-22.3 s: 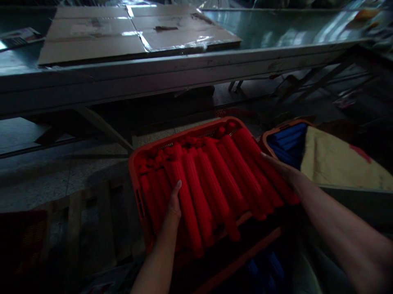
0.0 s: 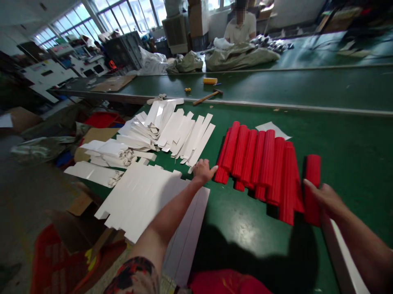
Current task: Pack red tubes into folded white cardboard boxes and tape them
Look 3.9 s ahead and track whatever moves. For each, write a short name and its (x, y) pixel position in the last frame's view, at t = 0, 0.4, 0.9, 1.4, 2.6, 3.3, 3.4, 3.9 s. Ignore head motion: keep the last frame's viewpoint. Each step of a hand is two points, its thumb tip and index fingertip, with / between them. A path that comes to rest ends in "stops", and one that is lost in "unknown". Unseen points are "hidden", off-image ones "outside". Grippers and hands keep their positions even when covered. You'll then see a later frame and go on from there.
flat white cardboard box blank: (202, 145) (202, 145) (202, 145) (202, 145) (202, 145) (202, 145) (199, 146) (255, 184)
left hand: (217, 168)/(209, 164) (204, 230)/(201, 211) (191, 244)/(193, 230) (201, 260)/(210, 238) (198, 218)/(194, 209) (190, 160)/(194, 156) (192, 155)/(193, 152) (268, 184)/(243, 196)

